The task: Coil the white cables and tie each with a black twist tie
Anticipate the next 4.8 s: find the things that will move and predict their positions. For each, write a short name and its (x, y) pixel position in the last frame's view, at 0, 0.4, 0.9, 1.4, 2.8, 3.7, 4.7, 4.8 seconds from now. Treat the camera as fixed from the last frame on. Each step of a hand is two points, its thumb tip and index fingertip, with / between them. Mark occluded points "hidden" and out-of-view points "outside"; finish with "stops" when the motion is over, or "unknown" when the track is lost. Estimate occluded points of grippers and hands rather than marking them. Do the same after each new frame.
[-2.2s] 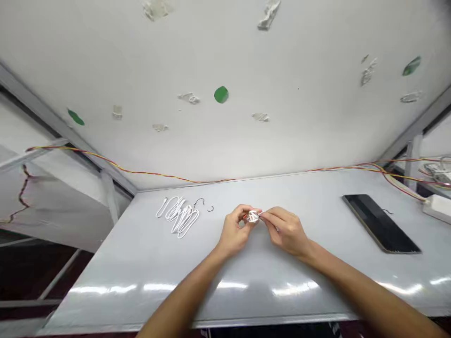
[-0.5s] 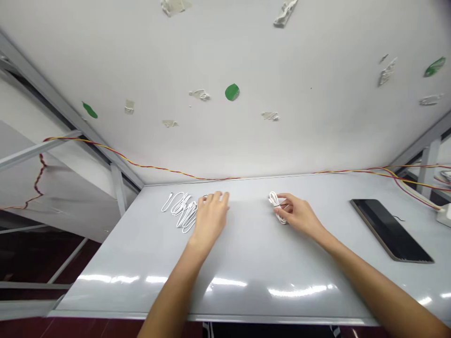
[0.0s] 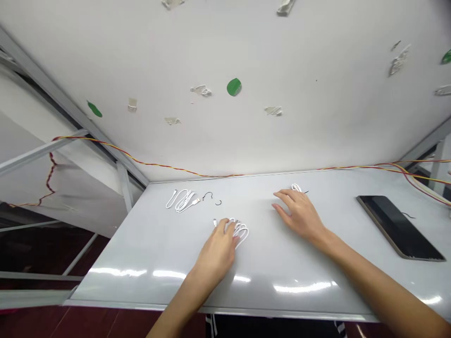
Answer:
white cable: (236, 232) (263, 241) (264, 222) (265, 225) (246, 241) (265, 209) (209, 194) (210, 193)
left hand: (234, 236)/(238, 226) (251, 220)/(247, 217) (250, 208)/(248, 208) (256, 212)/(259, 211) (141, 224)/(136, 226) (268, 214)/(270, 203) (214, 196)/(210, 198) (213, 197)/(209, 199)
right hand: (277, 205)/(273, 196) (275, 224)/(274, 228) (275, 207)/(274, 213) (271, 213)/(269, 210) (374, 193)/(386, 197) (267, 209)/(263, 207) (263, 223)/(257, 212) (263, 223)/(257, 213)

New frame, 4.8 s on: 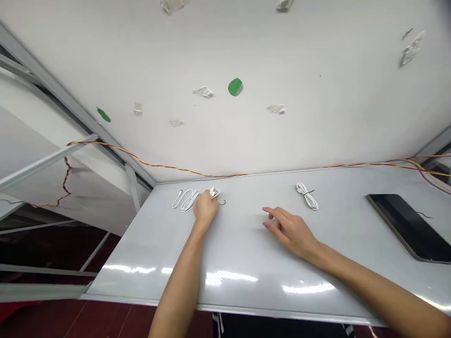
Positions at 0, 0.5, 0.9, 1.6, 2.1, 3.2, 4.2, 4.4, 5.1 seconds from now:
white cable: (214, 193) (259, 215) (262, 217) (275, 242) (280, 231) (274, 211) (269, 210) (270, 210) (269, 214)
black twist tie: (214, 195) (264, 208) (280, 199) (273, 234) (281, 214) (267, 208) (263, 208) (265, 208) (271, 208)
left hand: (217, 197)/(214, 199) (259, 217)/(260, 218) (272, 226)/(266, 203) (294, 273)/(277, 250) (283, 224)/(282, 237) (270, 212)/(275, 213) unknown
right hand: (267, 223)/(261, 213) (270, 208)/(265, 218) (282, 198)/(283, 210) (284, 233)/(277, 239) (289, 213)/(283, 218) (272, 214)/(268, 204) (275, 220)/(263, 220) (274, 217)/(265, 217) (274, 215)/(265, 214)

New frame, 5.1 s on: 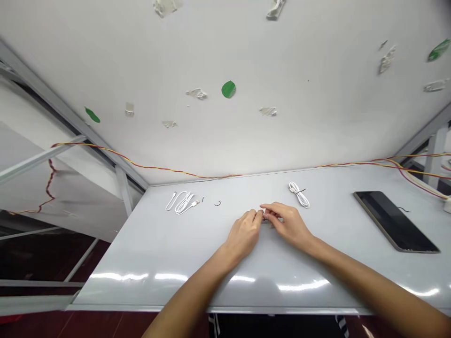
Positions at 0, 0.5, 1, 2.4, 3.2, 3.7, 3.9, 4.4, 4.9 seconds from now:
white cable: (264, 213) (267, 208) (257, 208) (291, 184) (268, 204) (286, 194) (285, 195) stops
white cable: (182, 202) (182, 202) (182, 202) (182, 202) (180, 202) (180, 200) (179, 202) (189, 206) (192, 205)
black twist tie: (265, 206) (269, 206) (262, 214) (295, 186) (272, 208) hidden hidden hidden hidden
left hand: (255, 221)/(263, 218) (268, 212)/(274, 208) (271, 219)/(272, 215) (250, 210)/(257, 206) (201, 207)/(203, 198) (201, 203)/(199, 197) (201, 200)/(198, 195) (195, 204)/(177, 200) (194, 214)/(188, 215)
right hand: (268, 213)/(259, 213) (276, 212)/(267, 214) (271, 213)/(265, 217) (287, 188)/(285, 180) (273, 206)/(269, 201) (286, 197)/(285, 198) (286, 198)/(286, 198) (284, 199)/(285, 197) (283, 199)/(282, 192)

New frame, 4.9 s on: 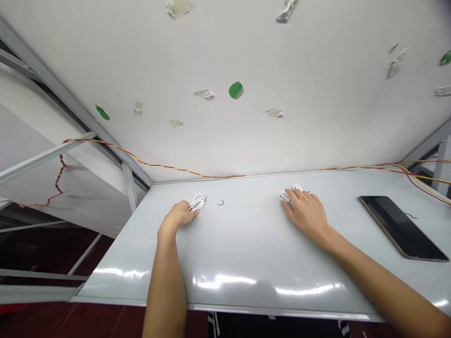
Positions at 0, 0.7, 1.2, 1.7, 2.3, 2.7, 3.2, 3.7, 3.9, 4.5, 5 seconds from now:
white cable: (197, 203) (252, 200) (265, 206) (261, 208) (261, 212) (264, 200) (258, 197) (269, 205) (267, 206) (268, 209) (269, 218)
left hand: (197, 212)/(191, 213) (260, 209)/(253, 207) (251, 198)/(250, 210) (242, 207)/(238, 197) (241, 205)/(245, 204) (261, 211)/(268, 211) (202, 181)/(201, 179) (255, 200)/(254, 197) (262, 207)/(262, 205) (251, 216)/(252, 218) (264, 208)/(268, 211)
right hand: (287, 200)/(286, 194) (265, 220)/(260, 212) (272, 206)/(273, 211) (273, 204)/(274, 214) (275, 203)/(273, 202) (273, 211)/(267, 210) (325, 169)/(325, 168) (278, 201)/(274, 198) (273, 206)/(269, 204) (276, 208)/(274, 205) (265, 216)/(262, 209)

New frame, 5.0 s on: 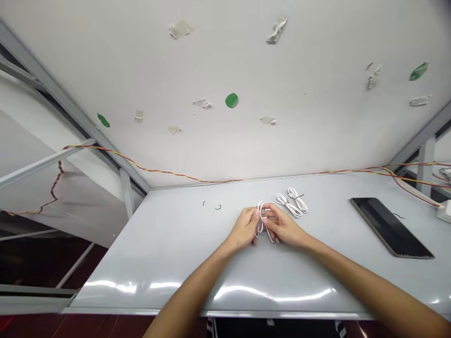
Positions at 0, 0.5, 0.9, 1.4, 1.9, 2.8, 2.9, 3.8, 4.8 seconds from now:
white cable: (264, 220) (262, 215) (262, 221) (256, 216) (258, 217) (246, 214) (243, 212) (244, 209) (266, 227)
left hand: (261, 211)/(265, 215) (265, 213)/(268, 210) (268, 212)/(269, 214) (263, 209)/(259, 211) (273, 221)/(263, 217) (252, 202)/(259, 207) (247, 199)/(254, 203) (254, 206)/(248, 193) (278, 240)/(273, 210)
right hand: (261, 219)/(259, 212) (265, 221)/(257, 215) (263, 219)/(259, 210) (271, 206)/(268, 201) (265, 215)/(262, 215) (265, 219)/(261, 205) (261, 223)/(258, 207) (264, 221)/(256, 219) (269, 222)/(265, 224)

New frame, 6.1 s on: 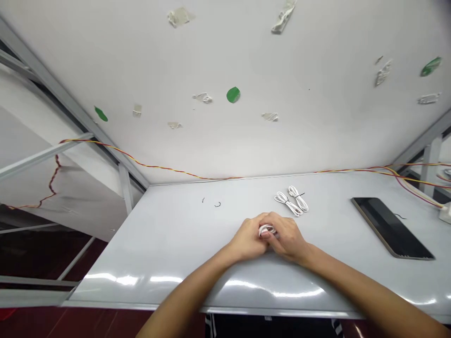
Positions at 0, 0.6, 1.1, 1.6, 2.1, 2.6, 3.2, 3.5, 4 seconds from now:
white cable: (266, 230) (219, 199) (248, 210) (248, 212) (247, 211) (250, 214) (249, 213) (251, 217) (267, 235)
black twist tie: (218, 205) (238, 211) (260, 218) (260, 219) (260, 217) (261, 222) (261, 222) (262, 223) (260, 228)
left hand: (267, 235)/(274, 218) (223, 205)/(220, 208) (264, 220)/(254, 223) (262, 220)/(254, 225) (263, 218)/(253, 223) (263, 223)/(249, 227) (263, 220)/(248, 226) (263, 222)/(250, 228) (277, 245)/(270, 246)
right hand: (265, 229)/(262, 227) (270, 214)/(265, 212) (260, 223)/(259, 222) (261, 222)/(258, 223) (264, 219)/(261, 223) (264, 226)/(266, 229) (262, 221)/(263, 227) (266, 223)/(266, 228) (268, 229)/(264, 230)

